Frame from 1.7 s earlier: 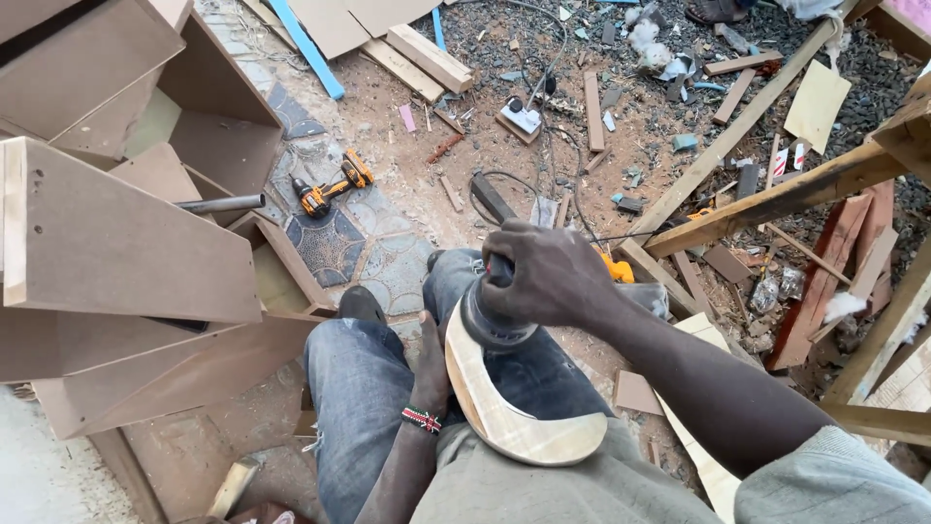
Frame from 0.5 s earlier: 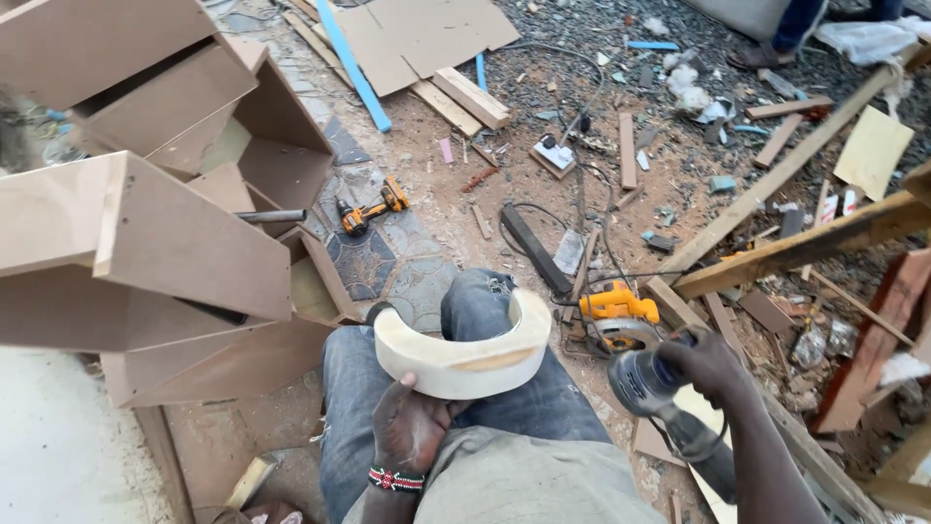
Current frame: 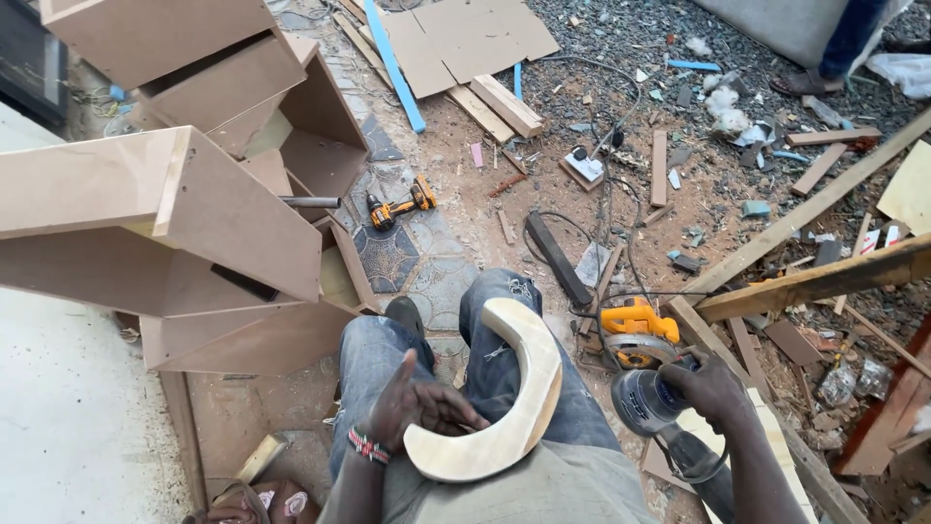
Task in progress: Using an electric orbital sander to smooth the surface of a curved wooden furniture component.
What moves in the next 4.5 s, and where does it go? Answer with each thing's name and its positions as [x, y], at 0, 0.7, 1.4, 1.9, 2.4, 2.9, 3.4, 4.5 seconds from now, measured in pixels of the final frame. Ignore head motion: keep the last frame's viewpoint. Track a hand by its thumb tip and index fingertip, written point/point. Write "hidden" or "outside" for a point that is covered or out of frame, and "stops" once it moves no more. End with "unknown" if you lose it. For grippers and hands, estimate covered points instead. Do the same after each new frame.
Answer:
blue and grey orbital sander: [653, 402] [643, 400] [615, 352] [614, 324] [505, 248] [463, 264] [400, 283] [340, 287]
crescent-shaped wooden piece: [532, 408] [535, 387] [421, 307] [431, 308] [442, 302] [429, 307] [407, 308] [420, 286]
left hand: [404, 350]/[469, 416] [546, 401]/[535, 386] [473, 291]/[445, 309] [472, 338]/[468, 350] [408, 354]/[379, 312] [405, 356]/[380, 319] [408, 368]/[364, 319] [398, 306]/[364, 285]
right hand: [667, 369]/[671, 373] [660, 382]/[672, 373] [625, 332]/[636, 323] [625, 306]/[639, 291] [504, 230]/[501, 200] [439, 237]/[449, 223] [372, 257]/[385, 240] [305, 294]/[315, 253]

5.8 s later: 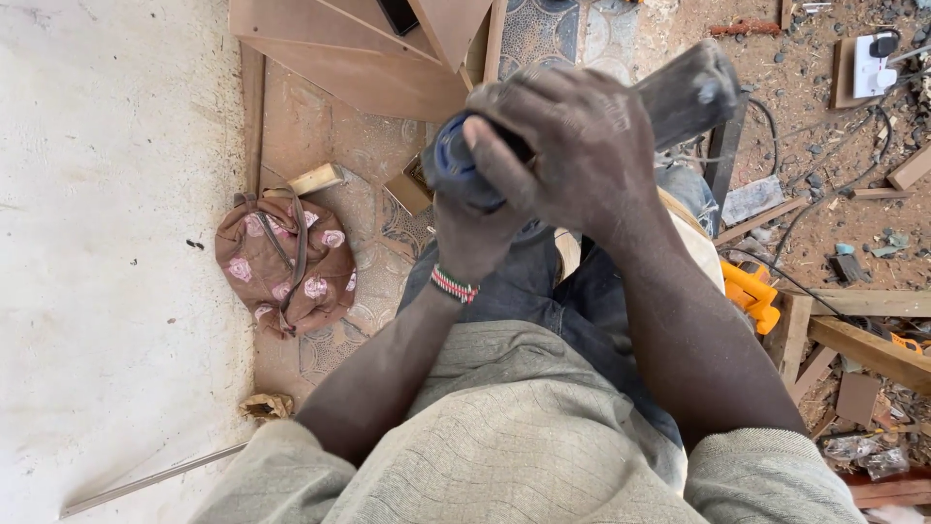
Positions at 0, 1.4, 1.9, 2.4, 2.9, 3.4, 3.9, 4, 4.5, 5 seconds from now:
blue and grey orbital sander: [477, 163] [518, 229] [493, 160] [575, 120] [545, 99] [537, 111] [526, 113] [530, 113] [520, 131] [520, 123]
left hand: [541, 195]/[486, 142] [566, 262]/[525, 221] [544, 193]/[485, 129] [607, 173]/[569, 96] [567, 168]/[564, 117] [568, 175]/[562, 122] [561, 174]/[553, 118] [562, 178]/[554, 121] [560, 192]/[550, 131] [560, 184]/[548, 122]
right hand: [473, 126]/[477, 102] [511, 190]/[505, 178] [510, 96]/[524, 122] [621, 59]/[614, 70] [495, 106]/[552, 46] [492, 124]/[543, 59] [483, 119]/[530, 54] [486, 123]/[530, 56] [481, 147]/[528, 78] [481, 131]/[525, 66]

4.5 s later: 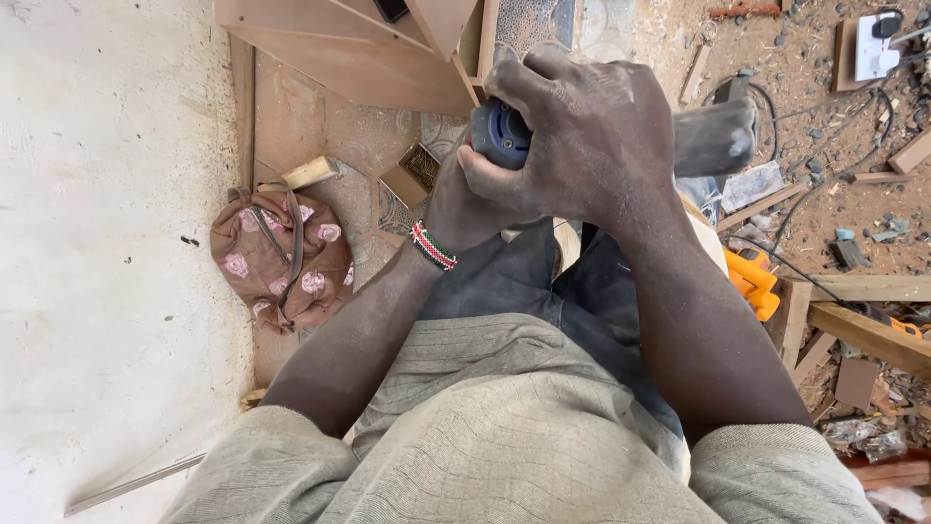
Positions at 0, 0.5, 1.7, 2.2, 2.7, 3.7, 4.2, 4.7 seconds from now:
blue and grey orbital sander: [505, 137] [505, 128] [504, 131] [528, 111] [621, 103] [674, 186] [713, 274] [687, 289]
crescent-shaped wooden piece: [704, 236] [704, 236] [704, 236] [704, 236] [704, 236] [669, 260] [643, 212] [649, 211]
left hand: [550, 196]/[537, 135] [551, 188]/[536, 125] [547, 196]/[526, 125] [560, 179]/[533, 103] [636, 173]/[613, 115] [584, 164]/[583, 129] [571, 179]/[574, 145] [575, 175]/[578, 145]
right hand: [464, 155]/[509, 84] [463, 139]/[504, 72] [465, 149]/[500, 77] [487, 133]/[515, 57] [572, 115]/[620, 58] [664, 146]/[719, 93] [721, 263]/[776, 199] [689, 289]/[739, 228]

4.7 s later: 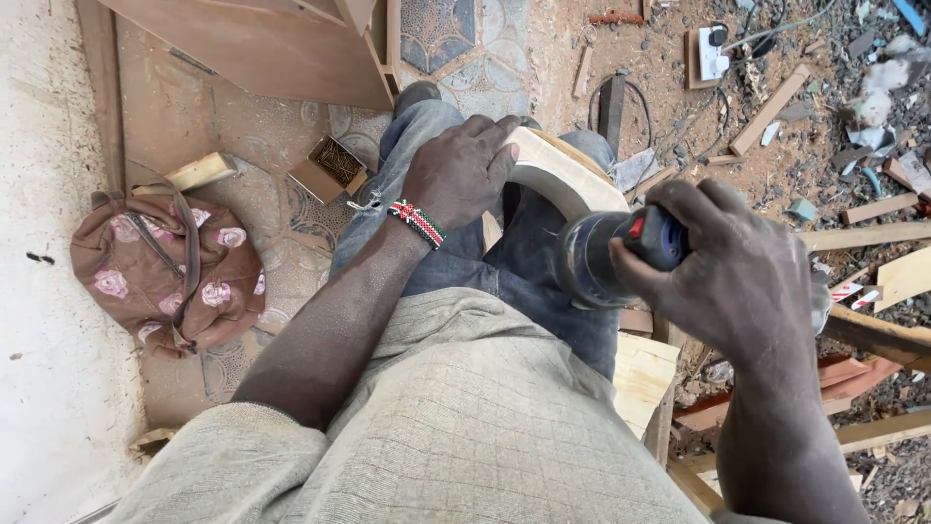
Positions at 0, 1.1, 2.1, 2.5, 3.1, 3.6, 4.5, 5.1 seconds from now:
blue and grey orbital sander: [617, 255] [531, 128] [624, 138] [663, 214] [633, 234] [558, 132] [559, 110] [562, 110]
crescent-shaped wooden piece: [579, 183] [587, 190] [572, 189] [570, 172] [570, 165] [585, 203] [583, 189] [581, 187]
left hand: [512, 146]/[512, 117] [481, 203]/[468, 138] [474, 203]/[465, 141] stops
right hand: [619, 253]/[659, 197] [530, 90]/[553, 26] [631, 86]/[669, 36] [684, 178]/[723, 163] [652, 208]/[694, 167] [562, 82]/[594, 43] [559, 52]/outside [559, 42]/[597, 6]

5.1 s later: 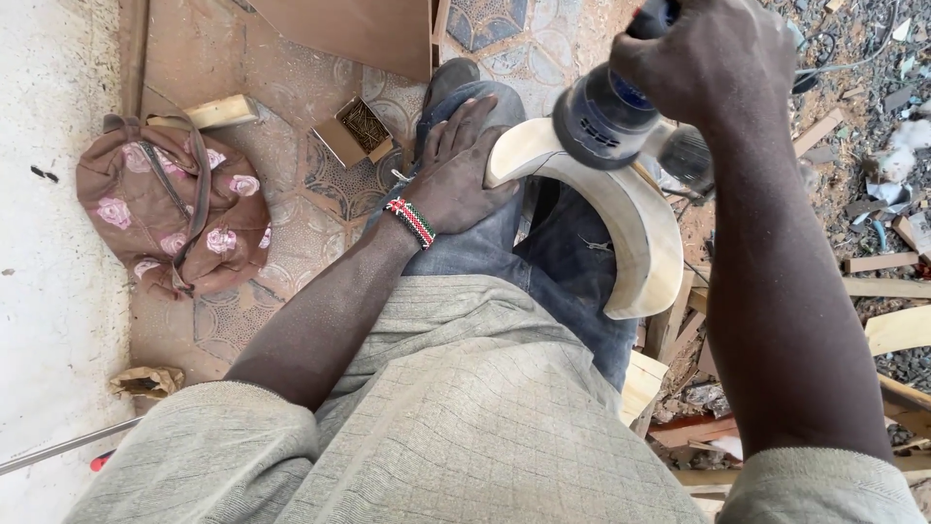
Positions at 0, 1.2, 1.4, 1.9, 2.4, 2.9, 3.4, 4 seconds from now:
blue and grey orbital sander: [614, 108] [772, 244] [776, 252] [754, 314] [678, 355] [721, 366] [806, 272] [684, 240]
crescent-shaped wooden piece: [620, 189] [618, 171] [617, 164] [621, 166] [609, 160] [553, 236] [552, 227] [547, 239]
left hand: [508, 188]/[503, 128] [489, 175]/[519, 88] [483, 168]/[519, 112] [533, 129]/[532, 65] [568, 91]/[538, 70] [510, 84]/[506, 110] [490, 132]/[489, 83] [504, 229]/[505, 134]
right hand: [624, 36]/[667, 3] [804, 232]/[851, 180] [812, 241]/[845, 198] [778, 309]/[781, 282] [687, 353]/[725, 324] [739, 363]/[777, 334] [831, 300]/outside [718, 238]/[715, 172]

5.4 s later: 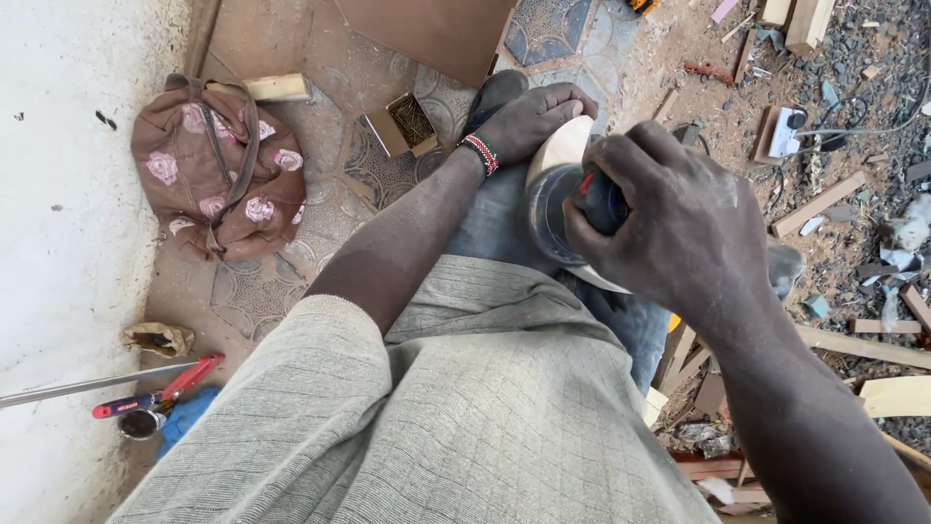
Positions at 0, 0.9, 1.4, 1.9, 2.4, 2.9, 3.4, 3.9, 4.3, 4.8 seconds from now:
blue and grey orbital sander: [573, 210] [578, 124] [522, 151] [568, 86] [522, 161] [595, 80] [535, 131] [519, 167] [550, 210] [602, 260]
crescent-shaped wooden piece: [570, 262] [564, 229] [565, 237] [562, 236] [573, 238] [569, 235] [568, 233] [580, 245] [524, 152] [552, 198]
left hand: [577, 106]/[591, 118] [666, 286]/[689, 239] [663, 271]/[652, 272] [673, 267]/[672, 221] [672, 278]/[661, 278] [677, 277]/[682, 229] [682, 276]/[699, 253] [669, 286]/[668, 284] [619, 418]/[637, 425] [577, 87]/[595, 92]
right hand: [581, 203]/[602, 156] [584, 80]/[604, 27] [500, 96]/[496, 52] [545, 28]/[568, 3] [476, 122]/[459, 69] [586, 7]/[612, 20] [485, 89]/[494, 35] [498, 162]/[513, 121] [529, 216]/[551, 171] [596, 289]/[610, 240]

